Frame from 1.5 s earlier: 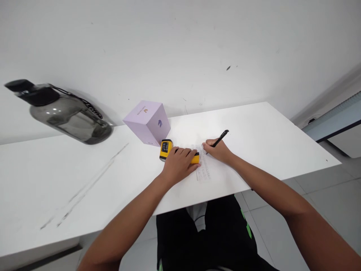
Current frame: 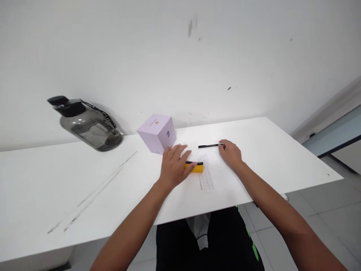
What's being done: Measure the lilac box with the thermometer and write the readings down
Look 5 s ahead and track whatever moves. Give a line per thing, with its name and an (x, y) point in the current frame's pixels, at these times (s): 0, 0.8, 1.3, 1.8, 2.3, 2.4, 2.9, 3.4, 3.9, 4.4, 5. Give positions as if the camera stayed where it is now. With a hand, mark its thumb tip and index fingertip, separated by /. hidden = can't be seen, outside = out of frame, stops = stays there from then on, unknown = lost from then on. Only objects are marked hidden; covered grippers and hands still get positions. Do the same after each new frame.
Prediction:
lilac box: (158, 133) (156, 133) (155, 133) (166, 139) (169, 140) (169, 140) (170, 140) (170, 141) (165, 136) stops
yellow infrared thermometer: (192, 167) (174, 164) (178, 155) (187, 150) (188, 150) (189, 150) (189, 150) (188, 150) (195, 142) stops
left hand: (192, 161)/(190, 151) (165, 144)/(140, 137) (162, 142)/(141, 137) (164, 143)/(153, 137) (167, 143)/(157, 137) (168, 144)/(157, 137) (169, 144)/(158, 137) (169, 144)/(157, 137) (170, 145)/(148, 135) stops
right hand: (221, 145)/(218, 143) (178, 177)/(180, 157) (183, 166)/(182, 154) (181, 161)/(185, 155) (182, 161)/(186, 154) (182, 161)/(185, 154) (183, 162)/(185, 155) (181, 162)/(185, 156) (186, 154)/(190, 146) stops

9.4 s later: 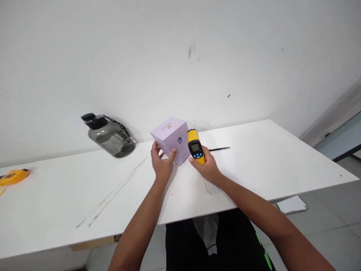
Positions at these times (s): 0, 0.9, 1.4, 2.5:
yellow infrared thermometer: (195, 147) (194, 148) (189, 155) (181, 180)
right hand: (190, 159)/(194, 147) (189, 160)/(194, 148) (187, 169)/(189, 151) (186, 195)/(182, 172)

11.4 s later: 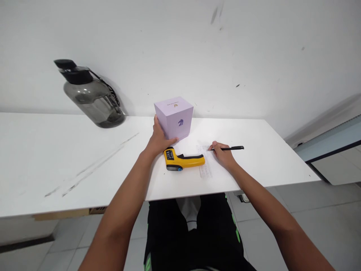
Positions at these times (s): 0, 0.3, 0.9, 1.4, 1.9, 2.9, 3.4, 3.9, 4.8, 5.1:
lilac box: (174, 118) (174, 118) (174, 118) (174, 118) (174, 118) (174, 118) (174, 118) (174, 118) (175, 125) (175, 127)
yellow infrared thermometer: (181, 160) (181, 160) (181, 160) (181, 160) (181, 160) (181, 160) (181, 160) (172, 160) (191, 139) (191, 139)
black pen: (227, 148) (227, 149) (226, 149) (210, 148) (204, 139) (204, 134) stops
right hand: (212, 142)/(209, 151) (212, 142)/(209, 151) (212, 142)/(209, 150) (215, 144)/(214, 136) (215, 142)/(214, 137) (213, 142)/(211, 138) (213, 143)/(209, 140) (181, 168)/(178, 157) (192, 155)/(190, 147) (190, 155)/(190, 147)

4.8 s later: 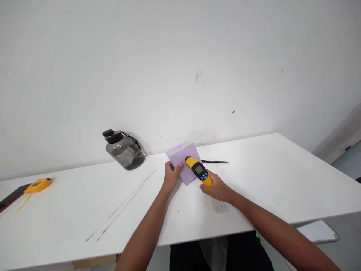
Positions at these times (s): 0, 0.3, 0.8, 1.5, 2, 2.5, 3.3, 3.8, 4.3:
lilac box: (183, 160) (183, 161) (175, 156) (169, 155) stops
yellow infrared thermometer: (199, 171) (199, 171) (196, 171) (197, 180) stops
black pen: (214, 162) (214, 162) (214, 162) (213, 161) (237, 183) (235, 176) stops
left hand: (180, 162)/(175, 163) (182, 164)/(175, 163) (180, 163)/(165, 160) (175, 160)/(160, 158) stops
right hand: (202, 187)/(200, 179) (200, 187)/(199, 178) (199, 181)/(200, 163) (218, 160)/(219, 160) (220, 174)/(222, 181) (220, 175)/(231, 181) (221, 176)/(231, 182) stops

